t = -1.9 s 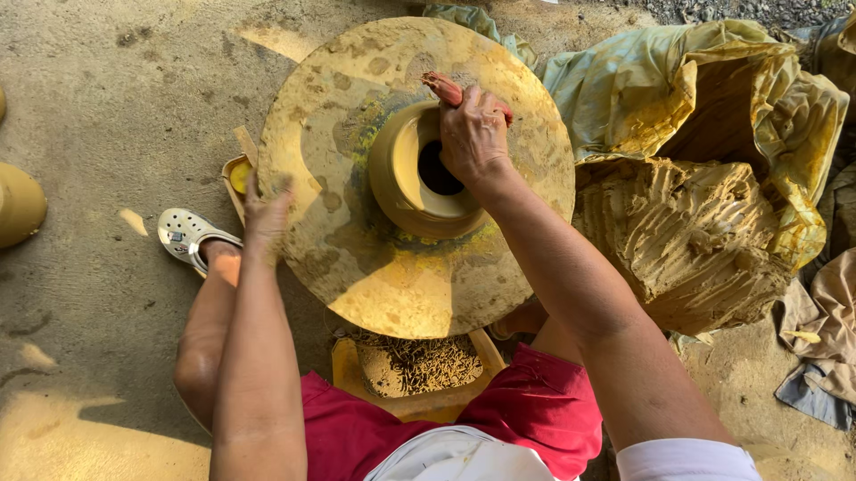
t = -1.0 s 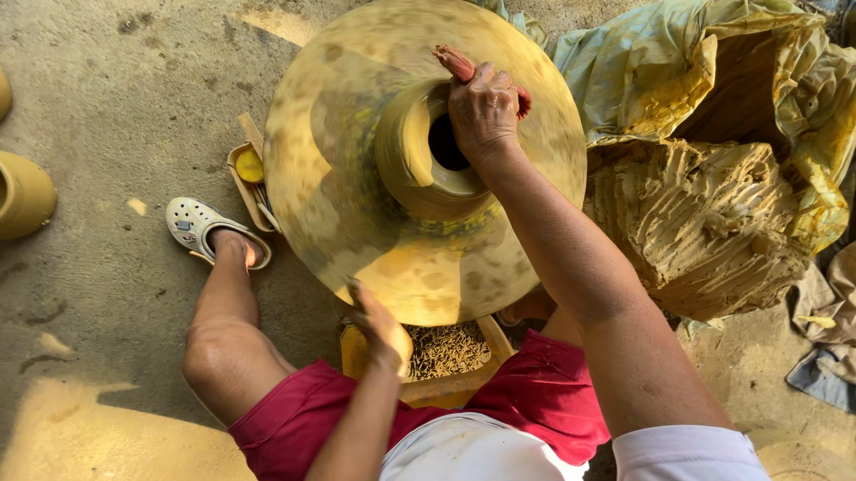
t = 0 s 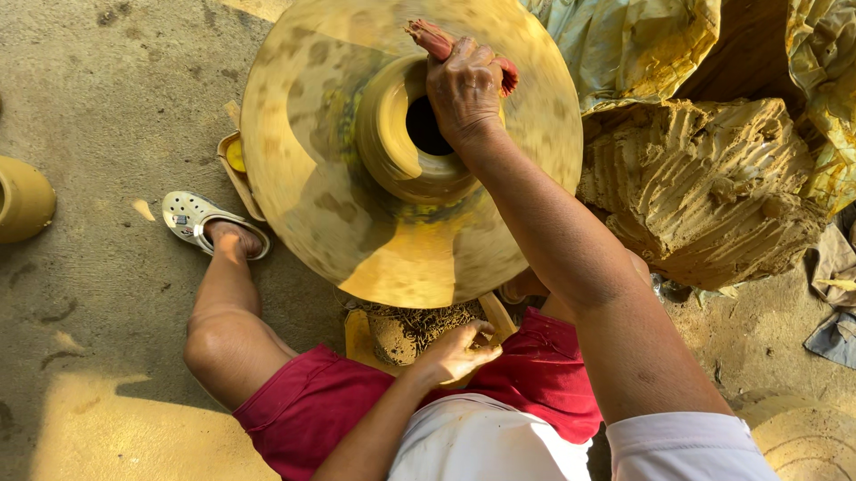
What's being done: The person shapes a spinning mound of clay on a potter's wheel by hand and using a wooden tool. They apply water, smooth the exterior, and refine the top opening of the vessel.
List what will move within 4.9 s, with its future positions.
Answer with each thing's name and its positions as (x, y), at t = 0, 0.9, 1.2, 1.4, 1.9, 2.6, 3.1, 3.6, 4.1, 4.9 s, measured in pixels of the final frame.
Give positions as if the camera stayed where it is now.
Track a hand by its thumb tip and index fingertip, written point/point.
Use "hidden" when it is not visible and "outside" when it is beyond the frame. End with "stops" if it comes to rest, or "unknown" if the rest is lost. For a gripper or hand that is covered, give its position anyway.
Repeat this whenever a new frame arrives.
left hand: (500, 352)/(496, 337) (496, 345)/(493, 330) (496, 344)/(488, 327) (493, 344)/(487, 327) (243, 130)/(224, 132) (487, 351)/(480, 336) (257, 155)/(246, 148) (486, 361)/(484, 347) (352, 208)/(351, 193) (444, 348)/(439, 325)

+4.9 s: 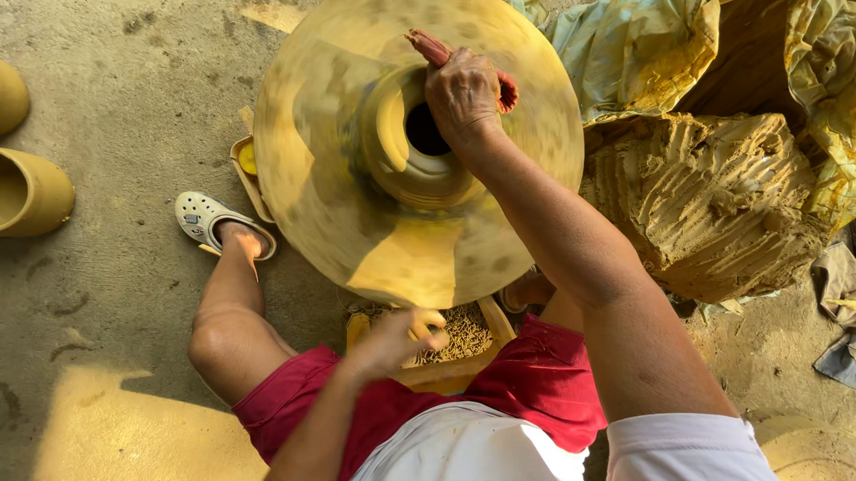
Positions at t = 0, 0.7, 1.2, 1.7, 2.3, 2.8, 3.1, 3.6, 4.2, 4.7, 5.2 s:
left hand: (445, 342)/(442, 321) (265, 194)/(226, 188) (491, 353)/(488, 332) (266, 165)/(249, 162) (488, 345)/(481, 327) (485, 346)/(476, 330) (486, 344)/(476, 326) (244, 157)/(255, 164) (498, 345)/(489, 329) stops

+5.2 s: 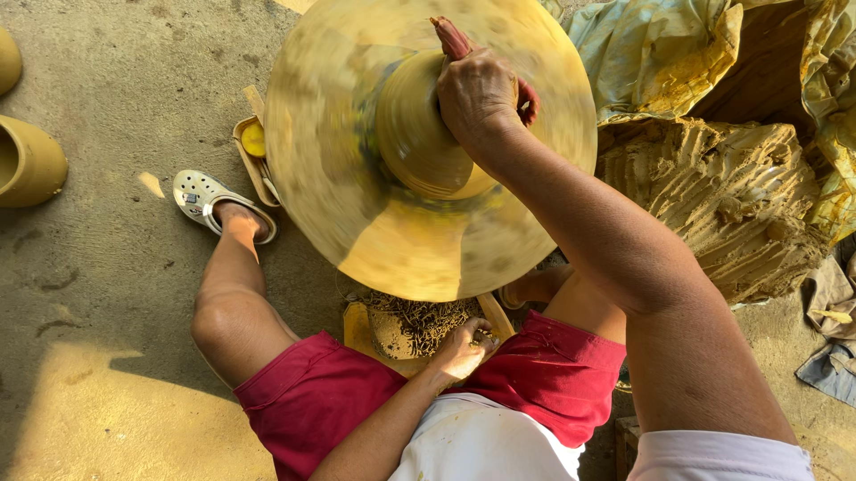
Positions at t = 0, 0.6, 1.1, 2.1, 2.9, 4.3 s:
round potter's wheel: (429, 139) (425, 135) (431, 135) (415, 126) stops
wet clay vessel: (437, 126) (435, 118) (438, 122) (466, 132) stops
red shaping cloth: (480, 67) (488, 66) (483, 64) hidden (670, 351) (658, 352)
left hand: (496, 341)/(489, 327) (497, 345)/(489, 329) (496, 341)/(490, 327) (449, 333)/(445, 313) (436, 337)/(429, 317) (439, 329)/(431, 309)

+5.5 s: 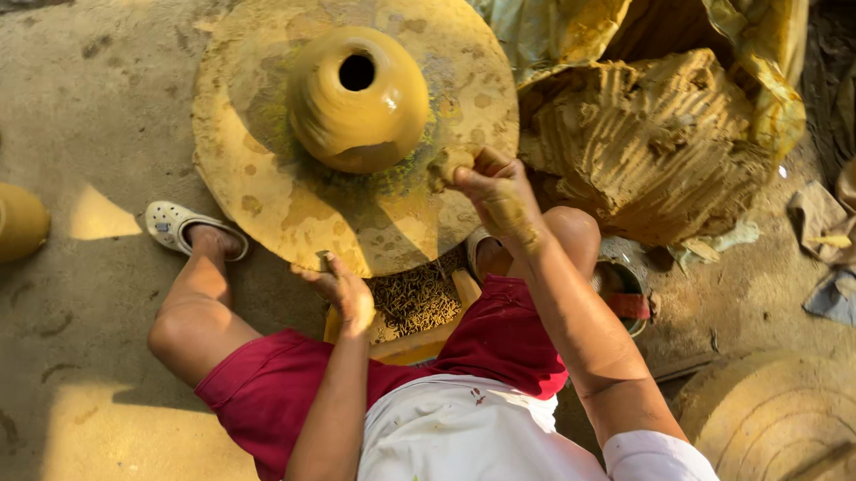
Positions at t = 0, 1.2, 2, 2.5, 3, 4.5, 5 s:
round potter's wheel: (356, 127) (363, 156) stops
small lump of clay: (448, 168) (421, 235) (378, 219) (383, 228) (366, 228) (380, 240) (374, 235)
left hand: (332, 258)/(286, 263) (402, 242)/(413, 225) (374, 247)/(362, 202) (390, 242)/(371, 213) (367, 235)/(357, 215) (360, 238)/(350, 223) (375, 239)/(373, 219)
right hand: (454, 170)/(448, 157) (617, 177)/(621, 168) (390, 246)/(380, 185) (394, 241)/(380, 206) (389, 237)/(385, 195) (396, 231)/(386, 219) (393, 237)/(384, 200)

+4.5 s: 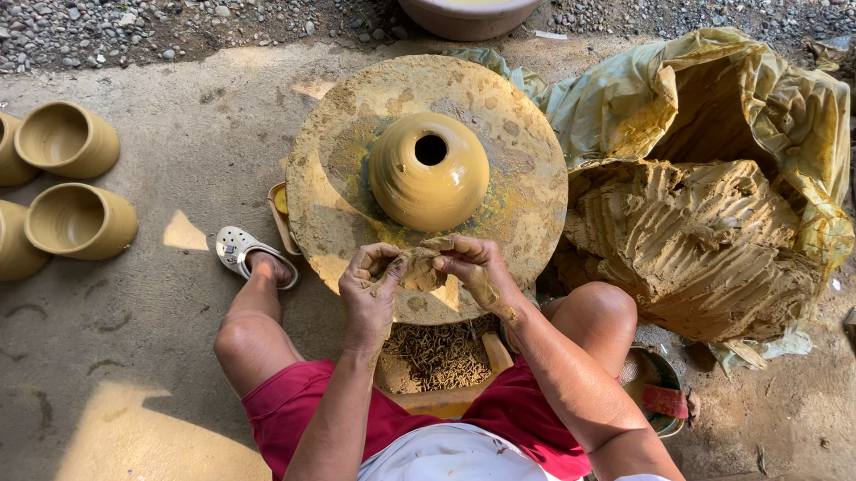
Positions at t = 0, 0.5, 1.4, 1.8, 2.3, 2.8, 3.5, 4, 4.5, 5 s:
left hand: (403, 263)/(396, 248) (417, 264)/(417, 247) (415, 265)/(405, 242) (416, 271)/(412, 247) (400, 258)/(398, 241) (415, 271)/(407, 242) (407, 265)/(401, 246) (400, 255)/(402, 245) (397, 253)/(398, 231) (416, 269)/(383, 213)
right hand: (436, 261)/(428, 250) (434, 263)/(429, 232) (426, 274)/(425, 242) (436, 257)/(426, 237) (431, 264)/(427, 236) (436, 262)/(430, 252) (432, 260)/(422, 240) (426, 267)/(425, 228) (435, 258)/(431, 238) (435, 257)/(435, 236)

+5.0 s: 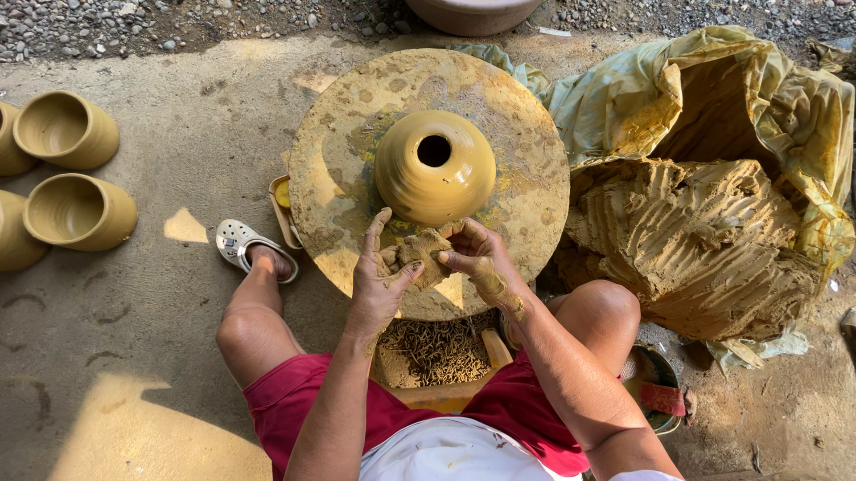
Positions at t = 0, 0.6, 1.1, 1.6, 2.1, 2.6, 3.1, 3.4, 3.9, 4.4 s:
round potter's wheel: (429, 183) (429, 183) (429, 183) (422, 165) stops
small lump of clay: (423, 255) (415, 270) (439, 182) (436, 125) (440, 133) (436, 136) (444, 138) (446, 139) (449, 140) (453, 134)
left hand: (420, 266)/(387, 209) (421, 269)/(392, 220) (376, 229)/(317, 198) (366, 222)/(325, 200) (364, 222)/(325, 199) (377, 232)/(339, 208) (438, 269)/(407, 241) (474, 299)/(452, 264) stops
right hand: (440, 254)/(439, 233) (433, 263)/(433, 258) (461, 182)/(458, 172) (450, 143)/(445, 134) (445, 166)/(434, 151) (448, 193)/(440, 172) (457, 191)/(456, 175) (454, 190)/(448, 172) (469, 181)/(469, 162) (469, 173)/(465, 153)

